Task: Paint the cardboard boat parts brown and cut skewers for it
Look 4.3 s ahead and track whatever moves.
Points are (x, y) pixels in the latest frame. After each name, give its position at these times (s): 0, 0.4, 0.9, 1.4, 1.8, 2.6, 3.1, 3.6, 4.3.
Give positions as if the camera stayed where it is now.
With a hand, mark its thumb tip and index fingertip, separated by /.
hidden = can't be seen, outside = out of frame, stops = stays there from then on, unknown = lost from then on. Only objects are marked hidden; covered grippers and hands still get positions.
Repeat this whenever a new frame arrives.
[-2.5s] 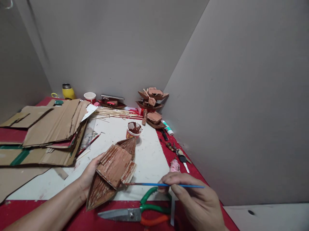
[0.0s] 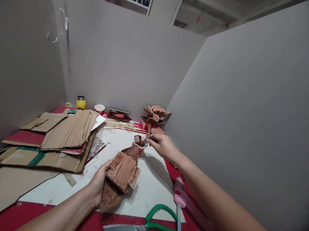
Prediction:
thin blue paintbrush: (149, 139) (153, 135) (169, 142) (169, 169) (169, 170) (169, 173) (170, 179) (178, 181) (177, 176)
left hand: (118, 161)/(128, 166) (118, 160)/(127, 166) (117, 158)/(127, 164) (120, 159)/(128, 165) (119, 160)/(128, 165) (124, 159)/(137, 163) (124, 159)/(136, 163) (122, 159)/(135, 162) (122, 160)/(133, 162)
right hand: (143, 138)/(144, 138) (151, 133)/(152, 138) (173, 137)/(173, 141) (179, 163)/(176, 165) (176, 164)/(173, 168) (176, 169)/(172, 173) (176, 175)/(172, 178) (183, 181)/(178, 180) (181, 176)/(177, 174)

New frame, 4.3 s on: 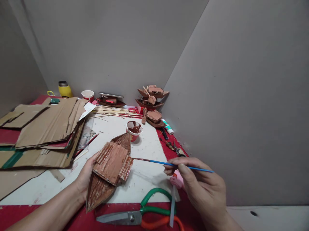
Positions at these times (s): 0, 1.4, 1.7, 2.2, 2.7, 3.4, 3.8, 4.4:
thin blue paintbrush: (172, 165) (175, 179) (170, 179) (168, 181) (173, 172) (170, 167) (171, 182) (171, 183)
right hand: (177, 164)/(173, 163) (178, 180)/(173, 178) (175, 183)/(170, 179) (174, 184)/(167, 180) (175, 174)/(171, 171) (174, 171)/(170, 167) (175, 183)/(169, 179) (174, 185)/(168, 182)

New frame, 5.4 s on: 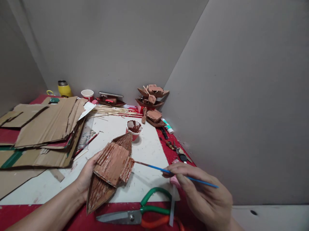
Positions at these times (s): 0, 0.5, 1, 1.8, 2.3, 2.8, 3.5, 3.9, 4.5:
brown-painted cardboard boat: (111, 169) (111, 169) (110, 169) (111, 169) (111, 169) (112, 170) (119, 185) stops
thin blue paintbrush: (174, 174) (174, 177) (174, 173) (174, 182) (174, 174) (175, 172) (155, 192) (170, 173) (158, 183)
left hand: (112, 151)/(124, 156) (112, 152)/(124, 156) (112, 152)/(125, 155) (114, 153)/(124, 156) (112, 153)/(123, 158) (112, 154)/(120, 157) (120, 163)/(136, 173) (118, 162)/(133, 171) (120, 160)/(133, 171)
right hand: (175, 177)/(171, 175) (176, 179)/(172, 177) (177, 174)/(171, 174) (179, 182)/(173, 181) (176, 177)/(172, 173) (177, 176)/(174, 172) (169, 200)/(156, 191) (175, 181)/(170, 174) (167, 189)/(158, 181)

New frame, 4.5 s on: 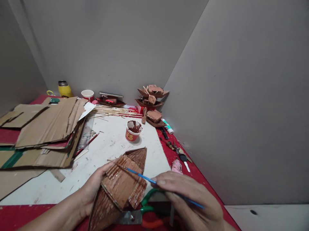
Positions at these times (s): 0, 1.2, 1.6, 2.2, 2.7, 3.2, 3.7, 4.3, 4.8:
brown-painted cardboard boat: (119, 186) (118, 184) (119, 183) (116, 180) (116, 180) (116, 180) (116, 178) stops
thin blue paintbrush: (159, 185) (168, 180) (171, 172) (173, 181) (168, 173) (170, 174) (179, 184) (178, 197) (180, 192)
left hand: (121, 161)/(133, 172) (118, 162)/(129, 173) (119, 161)/(130, 173) (116, 159)/(129, 168) (116, 159)/(126, 168) (115, 160)/(128, 167) (116, 157)/(129, 164) (115, 156)/(131, 164) (117, 156)/(134, 162)
right hand: (168, 191)/(159, 183) (176, 185)/(169, 180) (176, 179)/(170, 172) (181, 183)/(174, 179) (174, 180)/(170, 175) (175, 181)/(172, 177) (184, 183)/(178, 181) (188, 196)/(177, 195) (190, 189)/(180, 189)

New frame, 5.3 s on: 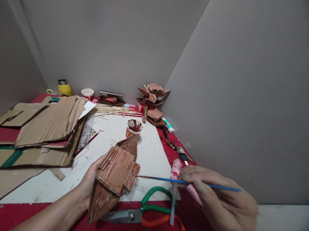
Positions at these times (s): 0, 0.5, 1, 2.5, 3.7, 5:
brown-painted cardboard boat: (114, 175) (114, 175) (113, 175) (117, 180) (91, 143) (118, 211)
thin blue paintbrush: (187, 183) (186, 179) (188, 187) (166, 164) (135, 124) hidden
left hand: (116, 155)/(129, 162) (115, 155)/(127, 163) (116, 155)/(130, 162) (117, 158)/(127, 170) (83, 135)/(97, 136) outside/(90, 166)
right hand: (192, 177)/(184, 182) (191, 177)/(183, 180) (194, 184)/(186, 183) (170, 173)/(163, 166) (134, 123)/(135, 117) outside/(139, 185)

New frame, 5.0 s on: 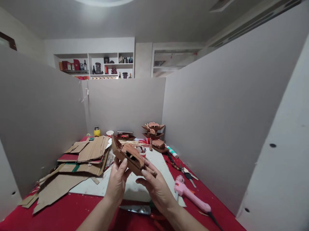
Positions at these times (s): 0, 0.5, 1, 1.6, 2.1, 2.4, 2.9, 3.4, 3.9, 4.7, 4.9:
brown-painted cardboard boat: (131, 158) (136, 161) (125, 162) (131, 163) (118, 144) (118, 147) (121, 152) (111, 144) (117, 150) (119, 152) (120, 153)
red paper cup of brown paint: (141, 151) (141, 151) (141, 151) (141, 151) (141, 151) (141, 151) (142, 154) (150, 157) stops
left hand: (127, 158)/(123, 148) (123, 161)/(118, 151) (115, 162)/(114, 155) (120, 160)/(120, 156) (109, 145)/(111, 144) (109, 148)/(112, 147) (111, 151)/(114, 151) (101, 146)/(106, 146) (107, 150)/(112, 151) (109, 152)/(113, 153) (110, 152)/(114, 153)
right hand: (142, 168)/(139, 158) (150, 165)/(146, 155) (138, 163)/(137, 155) (145, 162)/(142, 157) (153, 151)/(153, 145) (145, 150)/(146, 141) (139, 149)/(139, 146) (148, 160)/(147, 145) (149, 162)/(148, 145) (151, 157)/(151, 151) (150, 156)/(150, 153)

